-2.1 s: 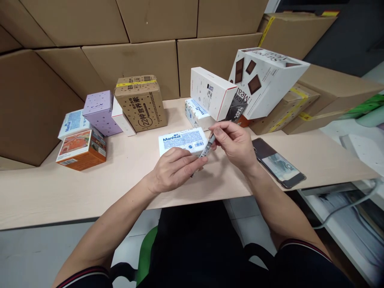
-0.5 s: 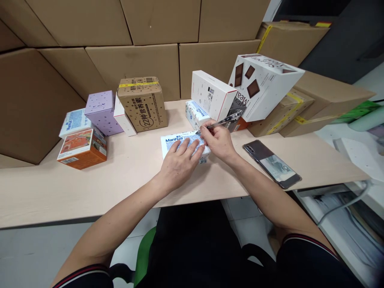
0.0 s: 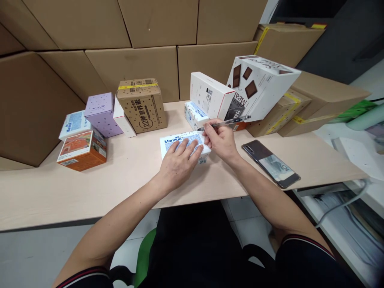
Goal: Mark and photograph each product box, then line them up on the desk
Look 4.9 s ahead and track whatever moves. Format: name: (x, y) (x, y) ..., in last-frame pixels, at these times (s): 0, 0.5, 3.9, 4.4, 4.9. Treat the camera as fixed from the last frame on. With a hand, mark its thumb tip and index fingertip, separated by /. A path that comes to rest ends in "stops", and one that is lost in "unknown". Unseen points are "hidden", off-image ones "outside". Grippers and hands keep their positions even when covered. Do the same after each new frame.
black and clear pen: (227, 122) (215, 150) hidden hidden hidden
blue and white Manhua tissue pack: (184, 146) (184, 147) (167, 146) stops
smartphone in clear case: (271, 163) (271, 163) (196, 160) (196, 160) (210, 160)
right hand: (203, 122)/(205, 128) (219, 149)/(209, 143) (208, 143)/(181, 141) (207, 143)/(181, 142) (220, 142)/(193, 141)

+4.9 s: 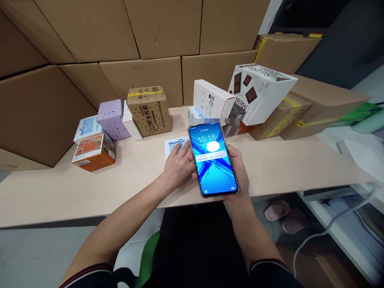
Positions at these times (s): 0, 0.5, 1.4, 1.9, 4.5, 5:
blue and white Manhua tissue pack: (176, 147) (187, 150) (183, 153) (186, 146) (187, 118) (187, 118)
smartphone in clear case: (213, 159) (259, 156) (273, 166) stops
dotted brown box with yellow tape: (149, 111) (149, 111) (149, 111) (148, 109) (170, 157) (168, 140)
left hand: (196, 162)/(201, 154) (194, 160)/(205, 149) (189, 154)/(190, 156) (159, 123)/(148, 109) (134, 127)/(145, 132) (123, 126)/(142, 128)
right hand: (222, 144)/(197, 143) (256, 161)/(257, 145) (197, 166)/(190, 141) (193, 159)/(194, 137) (197, 182)/(182, 153) (204, 138)/(194, 142)

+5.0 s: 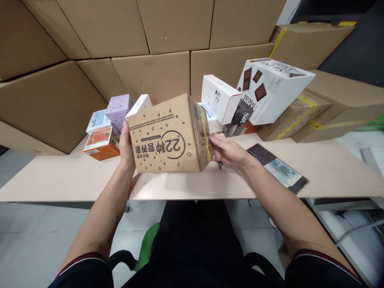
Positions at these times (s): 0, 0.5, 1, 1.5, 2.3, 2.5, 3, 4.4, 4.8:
black and clear pen: (220, 164) (220, 164) (220, 164) (220, 164) (220, 164) (220, 164) (220, 164) (232, 127) (239, 98)
dotted brown box with yellow tape: (169, 135) (176, 140) (174, 132) (178, 134) (184, 127) (189, 131) (184, 141) (183, 144) (184, 145)
left hand: (127, 119)/(146, 122) (143, 131)/(138, 126) (142, 127)/(144, 126) (144, 126)/(142, 122) (145, 133)/(143, 125) (156, 148)/(156, 126) (158, 141)/(155, 125) (139, 137)/(145, 123) (148, 153)/(167, 141)
right hand: (206, 135)/(196, 139) (204, 138)/(197, 139) (205, 134)/(198, 131) (211, 131)/(204, 134) (216, 131)/(217, 137) (223, 129)/(221, 140) (217, 133)/(221, 145) (228, 122)/(225, 120) (234, 83)/(222, 101)

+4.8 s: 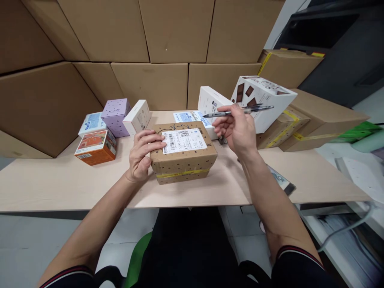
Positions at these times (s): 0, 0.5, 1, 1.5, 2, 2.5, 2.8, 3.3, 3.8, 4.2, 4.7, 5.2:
black and clear pen: (238, 111) (213, 105) (207, 106) (208, 106) (229, 114) (214, 163) (216, 168) stops
smartphone in clear case: (280, 179) (280, 179) (280, 179) (280, 179) (280, 179) (280, 179) (280, 179) (262, 170) (278, 169) hidden hidden hidden
dotted brown box with yellow tape: (183, 151) (184, 150) (184, 151) (184, 151) (183, 151) (183, 150) (182, 150) (183, 151) (182, 151) (181, 150) (170, 153) (170, 153)
left hand: (148, 159)/(166, 147) (151, 158)/(168, 146) (152, 157)/(167, 146) (152, 158)/(167, 147) (151, 157)/(166, 147) (150, 157)/(166, 146) (149, 158)/(166, 146) (150, 159)/(165, 144) (154, 177)/(155, 124) (158, 173)/(162, 130) (160, 173)/(164, 133) (161, 173)/(165, 133)
right hand: (232, 97)/(220, 111) (202, 106)/(205, 117) (199, 108)/(202, 119) (198, 108)/(201, 118) (215, 114)/(213, 118) (220, 159)/(209, 155) (225, 159)/(216, 147) (258, 177)/(265, 162) (283, 166)/(268, 154) (252, 126)/(216, 125) (215, 121)/(185, 115) (213, 121)/(186, 115)

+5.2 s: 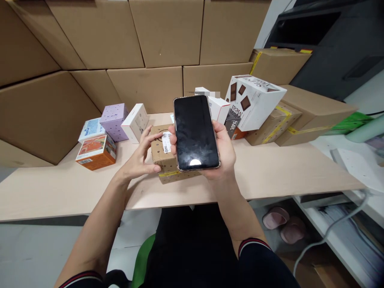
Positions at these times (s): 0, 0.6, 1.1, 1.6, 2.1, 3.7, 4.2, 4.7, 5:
smartphone in clear case: (196, 133) (194, 134) (246, 134) (251, 161) (249, 161) (250, 161) (261, 168) stops
dotted brown box with yellow tape: (169, 154) (168, 154) (182, 150) (181, 152) (155, 150) (158, 116) stops
slim white power bank box: (135, 122) (135, 122) (135, 122) (135, 122) (135, 122) hidden (183, 144) (180, 142) (179, 142)
left hand: (160, 173)/(162, 134) (161, 173)/(162, 135) (160, 173)/(162, 134) (161, 173)/(162, 136) (132, 154)/(134, 130) unknown
right hand: (207, 120)/(181, 116) (204, 120)/(179, 119) (265, 121)/(234, 121) (248, 168)/(253, 152) (246, 167)/(248, 156) (245, 167)/(248, 157) (219, 156)/(219, 148) (201, 145)/(201, 138) (200, 148)/(201, 139)

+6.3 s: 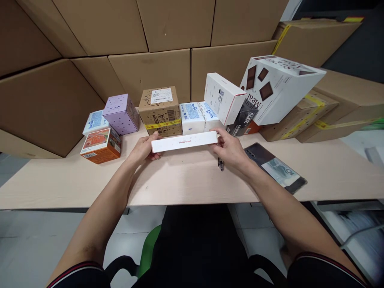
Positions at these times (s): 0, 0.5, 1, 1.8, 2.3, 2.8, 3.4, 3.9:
black and clear pen: (220, 162) (220, 162) (220, 162) (220, 162) (220, 156) (228, 142) (246, 139) (234, 149)
left hand: (162, 130)/(164, 140) (162, 133)/(158, 131) (160, 136)/(157, 126) (163, 146)/(161, 132) (166, 147)/(165, 135) (166, 147)/(165, 135) (171, 149)/(170, 137) (176, 152)/(175, 140)
right hand: (211, 145)/(207, 133) (215, 136)/(209, 127) (207, 144)/(204, 129) (213, 145)/(206, 133) (216, 150)/(214, 145) (230, 131)/(223, 132) (231, 125)/(225, 126) (212, 141)/(213, 142)

